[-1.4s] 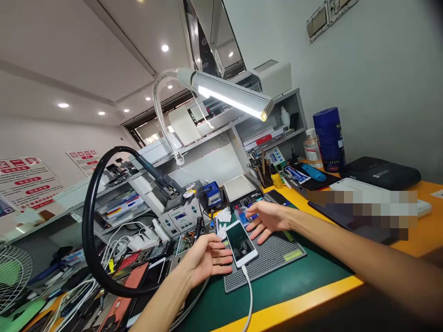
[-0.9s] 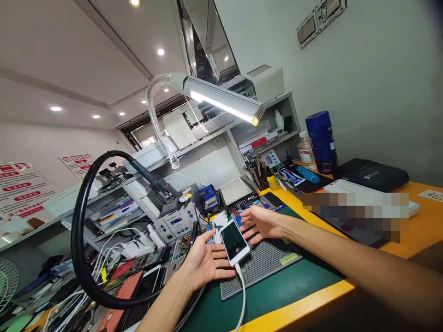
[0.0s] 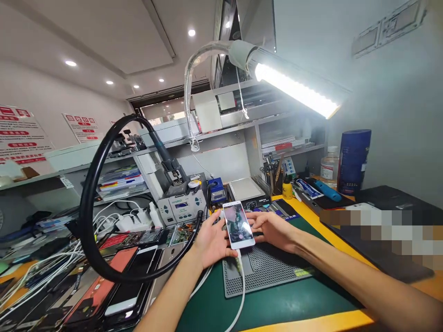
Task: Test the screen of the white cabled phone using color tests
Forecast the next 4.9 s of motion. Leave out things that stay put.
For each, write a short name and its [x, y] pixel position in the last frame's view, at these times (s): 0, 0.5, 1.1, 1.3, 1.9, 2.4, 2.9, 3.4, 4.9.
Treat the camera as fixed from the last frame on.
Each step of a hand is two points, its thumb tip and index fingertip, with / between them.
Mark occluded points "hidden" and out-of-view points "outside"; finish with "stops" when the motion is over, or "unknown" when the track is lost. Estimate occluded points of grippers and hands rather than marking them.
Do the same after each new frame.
right hand: [255, 229]/[243, 220] [244, 231]/[236, 219] [243, 237]/[235, 222] [243, 237]/[235, 219] [243, 236]/[238, 219] [244, 237]/[238, 218] [247, 236]/[237, 219] [249, 237]/[233, 219] [251, 238]/[239, 222]

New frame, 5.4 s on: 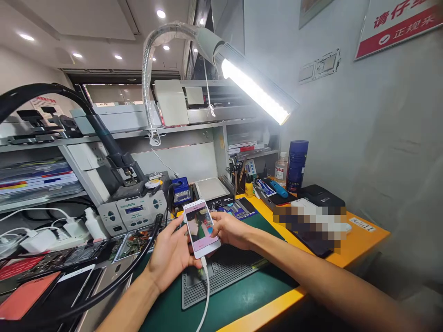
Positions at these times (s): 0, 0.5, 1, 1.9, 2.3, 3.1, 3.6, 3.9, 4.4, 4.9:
left hand: [190, 218]/[206, 220] [189, 223]/[207, 223] [190, 225]/[206, 225] [190, 229]/[205, 228] [191, 231]/[207, 228] [194, 232]/[208, 228] [195, 232]/[208, 226] [194, 230]/[208, 225] [206, 233]/[209, 225] [196, 234]/[209, 229]
right hand: [215, 238]/[202, 224] [217, 238]/[199, 223] [216, 245]/[199, 227] [216, 245]/[198, 227] [215, 244]/[198, 228] [213, 238]/[200, 224] [213, 236]/[199, 223] [208, 228]/[201, 226] stops

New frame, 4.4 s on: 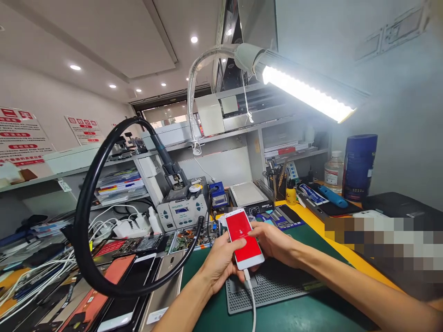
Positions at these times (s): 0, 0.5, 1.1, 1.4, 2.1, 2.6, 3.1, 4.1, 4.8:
left hand: [247, 240]/[248, 232] [237, 239]/[250, 236] [234, 233]/[249, 232] [234, 232]/[250, 233] [234, 225]/[253, 234] [234, 225]/[252, 231] [231, 225]/[252, 233] [237, 226]/[254, 234] [233, 226]/[255, 237]
right hand: [248, 237]/[236, 230] [248, 237]/[241, 232] [251, 241]/[238, 228] [251, 241]/[239, 229] [247, 238]/[239, 231] [247, 243]/[240, 230] [241, 245]/[239, 234] [247, 236]/[239, 229] [241, 243]/[239, 234]

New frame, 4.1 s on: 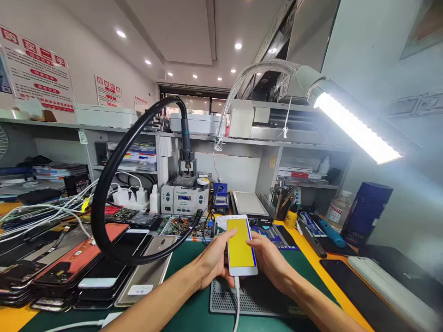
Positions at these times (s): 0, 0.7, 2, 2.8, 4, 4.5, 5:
white smartphone with charging cable: [241, 244] [242, 246] [242, 244] [242, 245] [249, 251] stops
right hand: [246, 242]/[237, 233] [237, 247]/[235, 238] [245, 242]/[240, 240] [247, 246]/[237, 235] [240, 233]/[242, 232] [251, 221]/[258, 240] [258, 218]/[250, 239]

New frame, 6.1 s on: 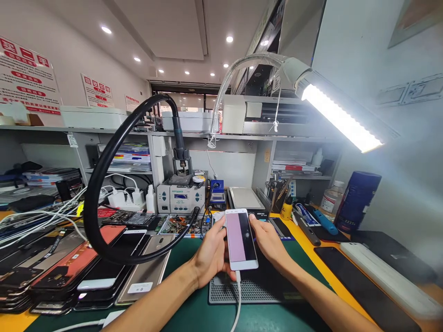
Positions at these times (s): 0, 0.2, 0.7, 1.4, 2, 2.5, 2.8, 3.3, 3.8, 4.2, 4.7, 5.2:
white smartphone with charging cable: [241, 239] [240, 238] [238, 235] [236, 234] [235, 232] [232, 229] [231, 227] [229, 225] stops
left hand: [227, 218]/[246, 228] [227, 217]/[246, 227] [223, 215]/[243, 224] [222, 213]/[244, 225] [223, 214]/[240, 222] [220, 213]/[238, 218] [217, 211]/[236, 218] [215, 210]/[234, 214] stops
right hand: [248, 214]/[248, 236] [246, 218]/[246, 234] [239, 222]/[246, 240] [236, 226]/[243, 242] [243, 219]/[245, 240] [232, 235]/[238, 238] [239, 223]/[240, 240] [232, 231]/[243, 241] [241, 221]/[240, 237] [230, 231]/[241, 240] [242, 221]/[240, 237] [227, 234]/[232, 233]

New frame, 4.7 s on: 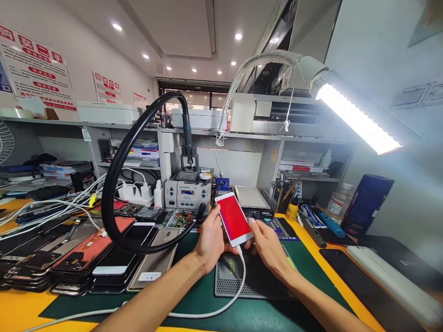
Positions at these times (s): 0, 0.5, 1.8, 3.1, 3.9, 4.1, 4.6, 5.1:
white smartphone with charging cable: [234, 219] [235, 219] [239, 224] [244, 231] [246, 233] stops
left hand: [221, 205]/[241, 210] [222, 206]/[241, 211] [227, 209]/[247, 214] [235, 216]/[250, 214] [231, 213]/[256, 218] stops
right hand: [248, 219]/[246, 234] [234, 231]/[237, 230] [249, 215]/[247, 232] [236, 221]/[242, 224] [236, 218]/[246, 225] [242, 214]/[246, 227] [241, 214]/[245, 219] [251, 209]/[248, 223]

